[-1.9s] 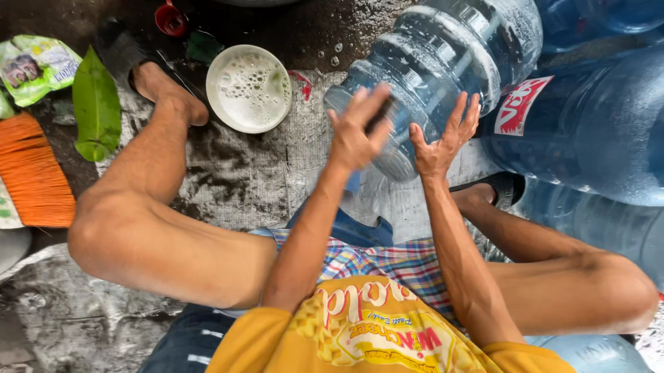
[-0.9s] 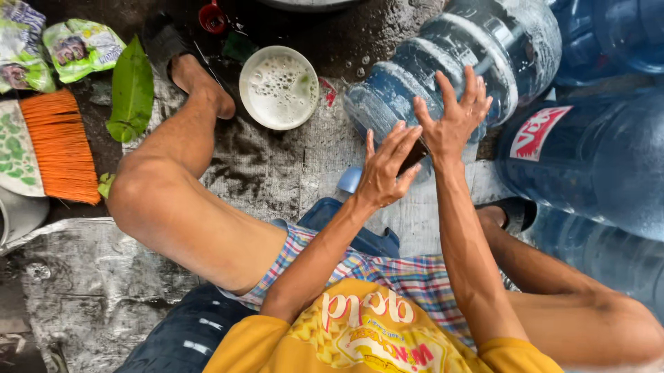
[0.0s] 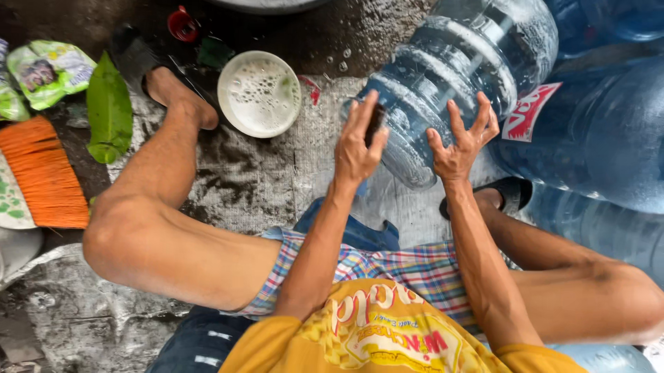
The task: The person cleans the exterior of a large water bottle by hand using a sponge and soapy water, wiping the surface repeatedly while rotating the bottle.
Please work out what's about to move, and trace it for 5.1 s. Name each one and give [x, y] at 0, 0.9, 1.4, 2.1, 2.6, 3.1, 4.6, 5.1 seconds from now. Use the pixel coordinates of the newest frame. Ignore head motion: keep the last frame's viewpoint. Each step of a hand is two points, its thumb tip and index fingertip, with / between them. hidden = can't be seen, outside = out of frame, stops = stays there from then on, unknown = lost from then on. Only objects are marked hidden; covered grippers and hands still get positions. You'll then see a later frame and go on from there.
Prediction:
large ribbed blue water bottle: [459, 81] [437, 83] [433, 79] [434, 78] [434, 81] [431, 79] [436, 74] [424, 85]
small dark scrub brush with white bristles: [375, 122] [349, 135] [379, 172] [360, 148] [379, 169] [378, 167] [383, 163] [364, 141]
left hand: [377, 120]/[365, 84] [336, 127]/[323, 119] [364, 155]/[372, 152] [361, 144]/[354, 143] [378, 160]/[375, 154] [377, 160]/[367, 149] [383, 160]/[366, 151] [367, 138]/[349, 131]
right hand: [426, 130]/[448, 103] [402, 100]/[416, 76] [395, 93]/[410, 67] [393, 87]/[409, 62] [394, 87]/[411, 63] [394, 88]/[411, 62] [393, 84]/[412, 57] [390, 79]/[408, 54]

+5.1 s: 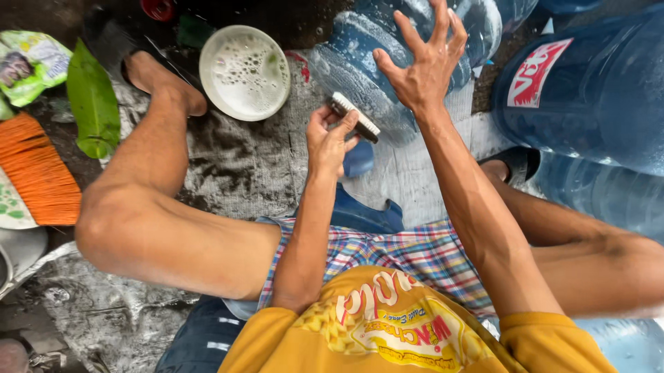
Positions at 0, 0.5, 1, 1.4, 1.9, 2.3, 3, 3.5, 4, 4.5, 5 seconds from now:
large ribbed blue water bottle: [415, 50] [428, 36] [423, 42] [421, 41] [422, 36] [432, 47] [459, 57] [447, 48] [419, 51] [416, 48] [427, 49]
small dark scrub brush with white bristles: [355, 117] [368, 130] [358, 126] [359, 116] [310, 78] [305, 131] [381, 57] [369, 65] [374, 78] [354, 72] [426, 82]
left hand: [358, 113]/[339, 108] [367, 125]/[347, 118] [367, 122]/[342, 111] [369, 118]/[340, 102] [309, 74]/[294, 66] [298, 116]/[301, 129] [389, 59]/[381, 30] [376, 76]/[365, 40] [384, 100]/[386, 56] [372, 73]/[365, 50] [407, 79]/[407, 51]
right hand: [378, 46]/[395, 15] [382, 54]/[400, 23] [380, 52]/[398, 20] [382, 54]/[399, 21] [385, 58]/[402, 26] [396, 66]/[418, 33] [467, 98]/[499, 91] [466, 92]/[492, 85] [454, 94]/[477, 81] [451, 94]/[471, 78] [421, 85]/[434, 59]

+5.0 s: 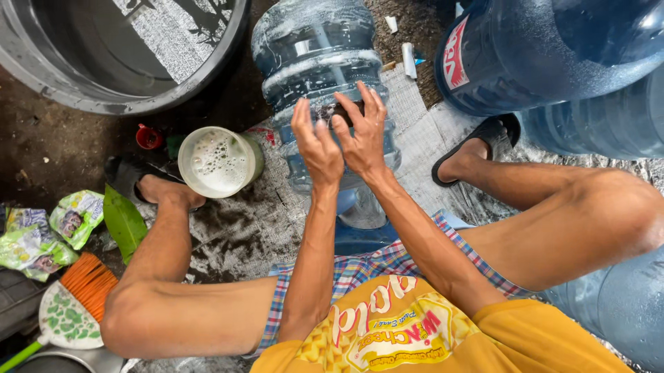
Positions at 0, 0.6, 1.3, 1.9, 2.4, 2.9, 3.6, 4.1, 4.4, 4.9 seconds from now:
small dark scrub brush with white bristles: [337, 114] [340, 119] [365, 130] [361, 135] [385, 116] [356, 135] [358, 136] [392, 125] [385, 127] [387, 122]
left hand: [320, 119]/[309, 100] [320, 127]/[290, 107] [312, 128]/[286, 105] [310, 130]/[285, 108] [304, 130]/[280, 109] [303, 132]/[279, 109] stops
right hand: [334, 118]/[338, 95] [334, 126]/[364, 75] [353, 135]/[384, 92] [351, 139]/[379, 97] [374, 116]/[399, 97] [346, 136]/[375, 93] [338, 145]/[365, 113] [391, 119]/[399, 117] [372, 129]/[391, 110] [383, 120]/[397, 113]

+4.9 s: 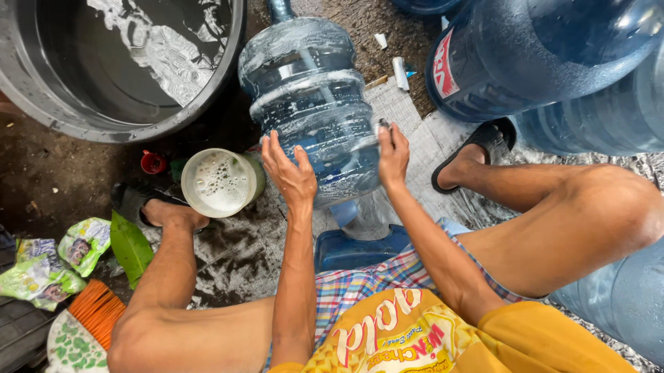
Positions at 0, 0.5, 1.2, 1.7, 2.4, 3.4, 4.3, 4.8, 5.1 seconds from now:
small dark scrub brush with white bristles: [382, 131] [382, 130] [365, 137] [382, 133] [361, 142] [375, 113] [359, 104] [347, 104] [346, 104]
right hand: [377, 129]/[391, 121] [370, 130]/[384, 120] [354, 141]/[369, 120] [380, 131]/[386, 122] [352, 147]/[368, 122] [375, 104]/[380, 104] [347, 107]/[364, 88] [333, 112]/[353, 91] [331, 114]/[350, 92]

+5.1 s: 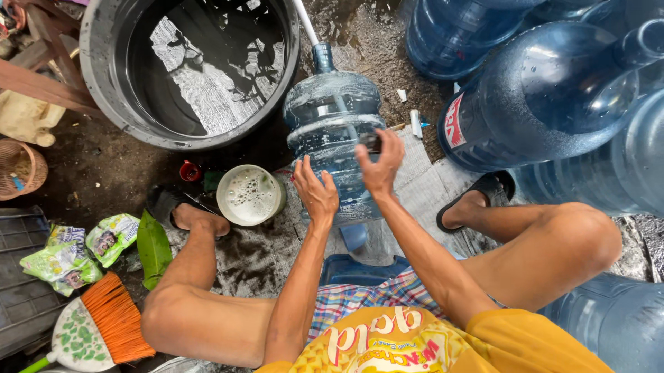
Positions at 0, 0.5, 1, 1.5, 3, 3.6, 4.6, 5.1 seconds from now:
small dark scrub brush with white bristles: [370, 142] [346, 153] [343, 156] [337, 149] [344, 153] [364, 148] [389, 145] [395, 140]
left hand: [324, 174]/[307, 156] [322, 174]/[307, 156] [314, 176]/[306, 158] [306, 179]/[298, 162] [316, 179]/[295, 162] [313, 178]/[300, 161] stops
right hand: [357, 148]/[374, 133] [335, 161]/[350, 136] [333, 166]/[343, 138] [328, 159]/[339, 134] [333, 163]/[341, 136] [358, 149]/[371, 130] [383, 151]/[392, 138] [399, 140]/[402, 137]

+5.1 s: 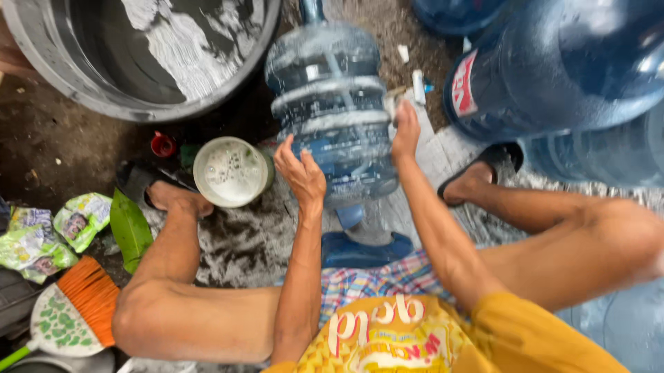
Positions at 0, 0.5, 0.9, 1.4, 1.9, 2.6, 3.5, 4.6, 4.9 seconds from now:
small dark scrub brush with white bristles: [393, 111] [378, 81] [379, 76] [348, 78] [326, 87] [292, 108] [358, 85] [326, 90] [349, 82]
right hand: [398, 110]/[401, 107] [376, 76]/[384, 69] [375, 78]/[379, 70] [327, 88]/[338, 66] [317, 93]/[323, 68] [293, 118]/[286, 88] [341, 96]/[353, 73] [322, 86]/[332, 65] [334, 90]/[344, 71]

